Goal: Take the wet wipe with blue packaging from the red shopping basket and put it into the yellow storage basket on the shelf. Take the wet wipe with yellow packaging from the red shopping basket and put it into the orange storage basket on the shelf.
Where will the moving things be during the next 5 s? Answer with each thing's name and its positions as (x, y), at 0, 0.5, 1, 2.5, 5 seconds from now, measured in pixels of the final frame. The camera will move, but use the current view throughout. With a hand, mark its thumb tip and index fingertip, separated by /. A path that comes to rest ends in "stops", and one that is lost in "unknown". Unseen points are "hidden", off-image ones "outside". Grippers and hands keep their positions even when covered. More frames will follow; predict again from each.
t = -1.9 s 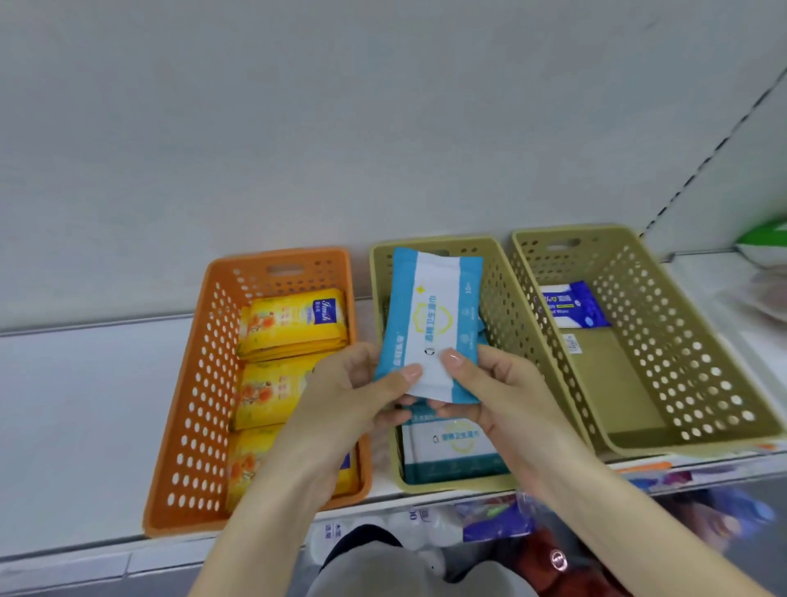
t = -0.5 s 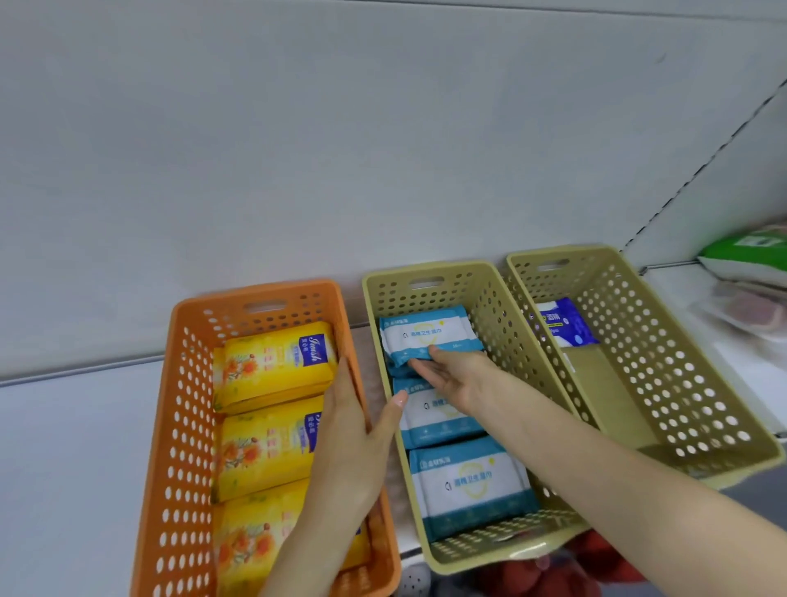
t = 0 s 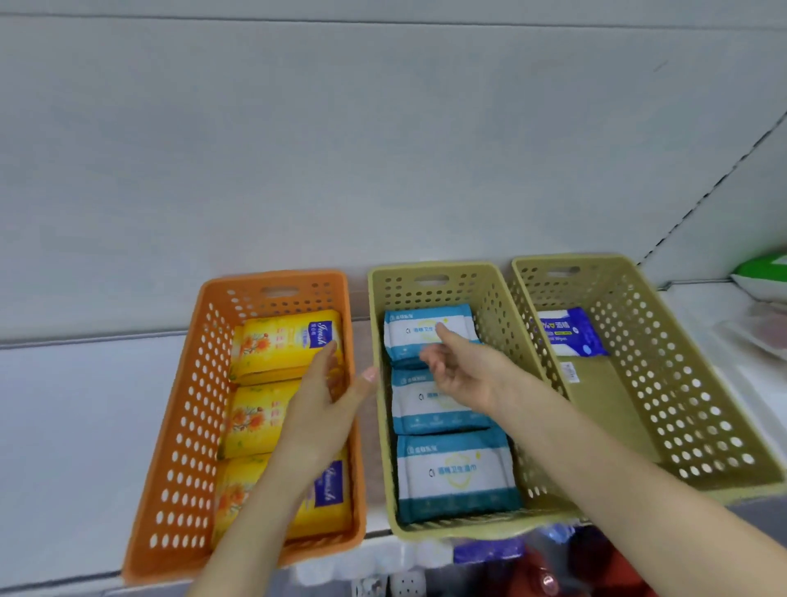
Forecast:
left hand: (374, 364)/(340, 327) (88, 502)/(37, 461) outside outside unknown
right hand: (430, 325)/(422, 349) (174, 446)/(185, 375) outside outside unknown

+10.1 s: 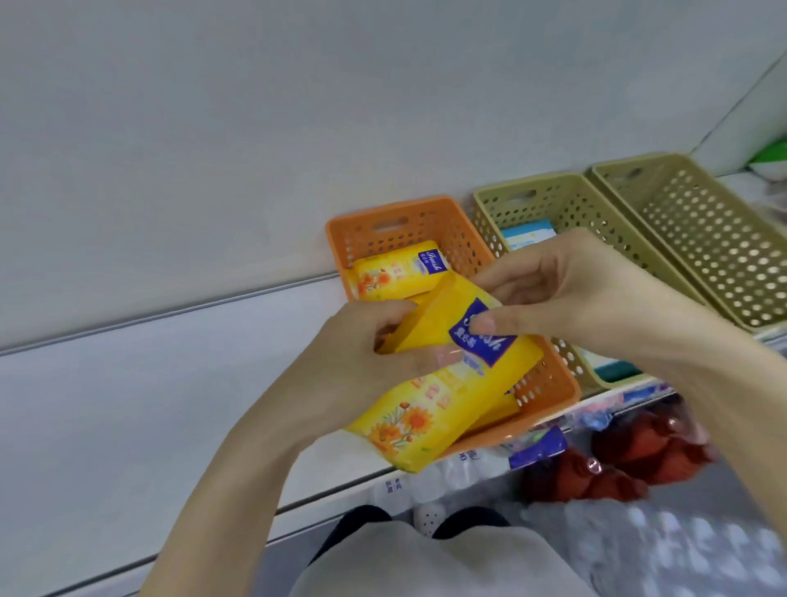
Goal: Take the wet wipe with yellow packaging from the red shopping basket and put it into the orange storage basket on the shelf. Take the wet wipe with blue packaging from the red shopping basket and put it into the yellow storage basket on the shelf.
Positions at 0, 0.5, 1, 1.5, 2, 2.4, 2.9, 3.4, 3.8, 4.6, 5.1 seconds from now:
yellow wet wipe pack: (445, 373) (471, 364) (446, 395) (445, 398) (464, 391) stops
left hand: (470, 351)/(467, 329) (393, 333)/(357, 324) (388, 335)/(376, 324) (387, 340)/(380, 329) (386, 348)/(381, 337) (142, 537)/(126, 492) outside outside unknown
right hand: (477, 336)/(455, 306) (490, 334)/(502, 332) (461, 372)/(502, 370) (461, 400)/(474, 359) (465, 359)/(500, 349) (226, 453)/(217, 374) outside outside outside outside outside

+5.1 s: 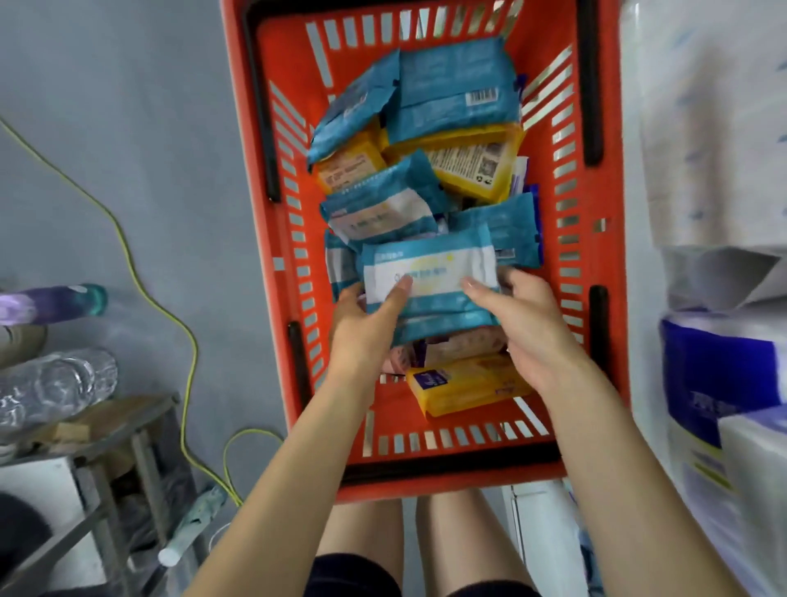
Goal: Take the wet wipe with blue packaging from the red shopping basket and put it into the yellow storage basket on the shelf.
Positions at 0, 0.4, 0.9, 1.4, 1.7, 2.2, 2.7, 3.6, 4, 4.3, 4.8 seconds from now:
blue wet wipe pack: (430, 271) (544, 295) hidden hidden hidden hidden hidden hidden hidden hidden hidden
blue wet wipe pack: (443, 322) (578, 431) hidden hidden hidden hidden hidden outside outside outside outside
left hand: (406, 272)/(374, 280) (553, 317)/(526, 261) unknown
right hand: (459, 280)/(459, 267) (665, 418)/(611, 328) unknown

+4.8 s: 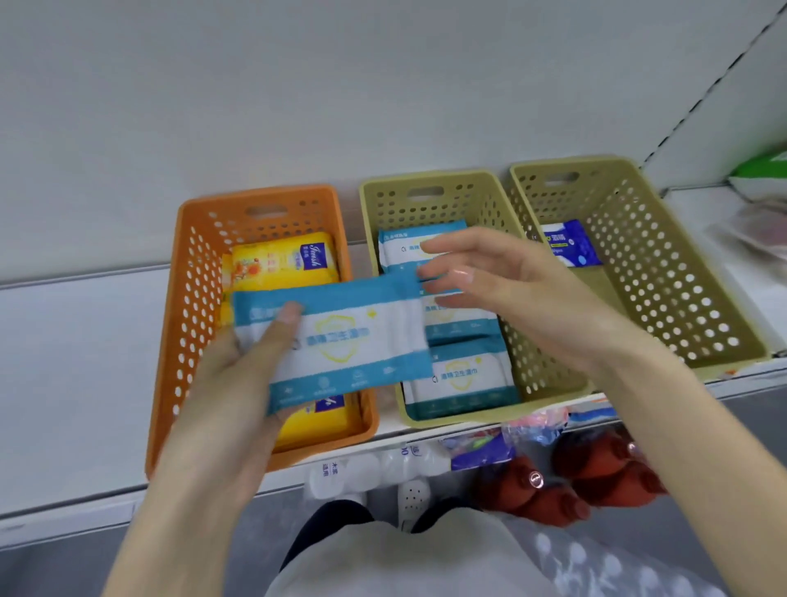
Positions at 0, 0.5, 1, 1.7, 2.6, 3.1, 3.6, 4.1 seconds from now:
blue wet wipe pack: (332, 337) (474, 346) (458, 377) (456, 392) stops
left hand: (294, 303)/(302, 298) (374, 340)/(364, 296) (404, 356)/(375, 292) (285, 413)/(264, 350) outside outside outside outside
right hand: (440, 277)/(422, 250) (471, 323)/(456, 312) (449, 356)/(435, 339) (375, 355)/(361, 321) outside outside outside outside

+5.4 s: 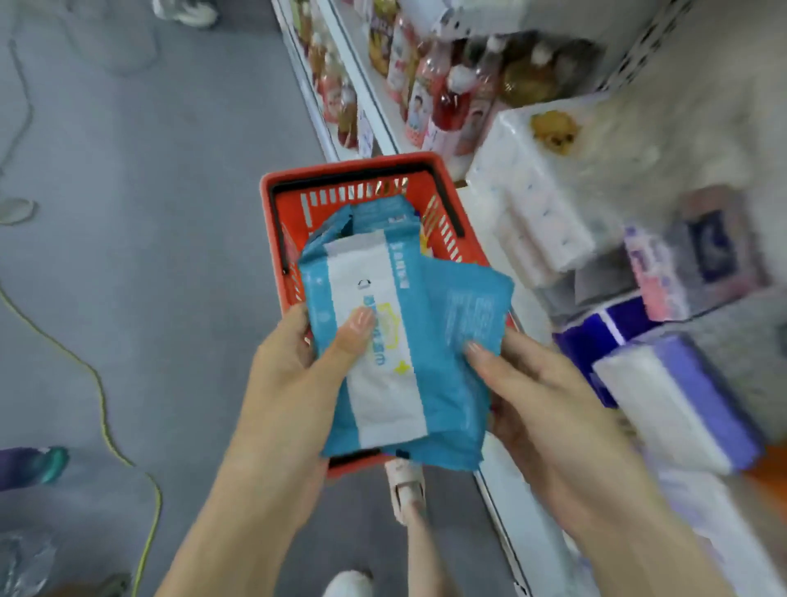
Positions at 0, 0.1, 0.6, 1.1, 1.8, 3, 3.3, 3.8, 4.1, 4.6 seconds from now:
blue wet wipe pack: (373, 335) (358, 438) hidden hidden hidden hidden hidden hidden hidden hidden
blue wet wipe pack: (459, 357) (533, 489) hidden hidden hidden hidden hidden hidden hidden hidden
left hand: (368, 327)/(376, 307) (347, 435)/(356, 389) unknown
right hand: (469, 357)/(434, 330) (577, 493)/(526, 421) unknown

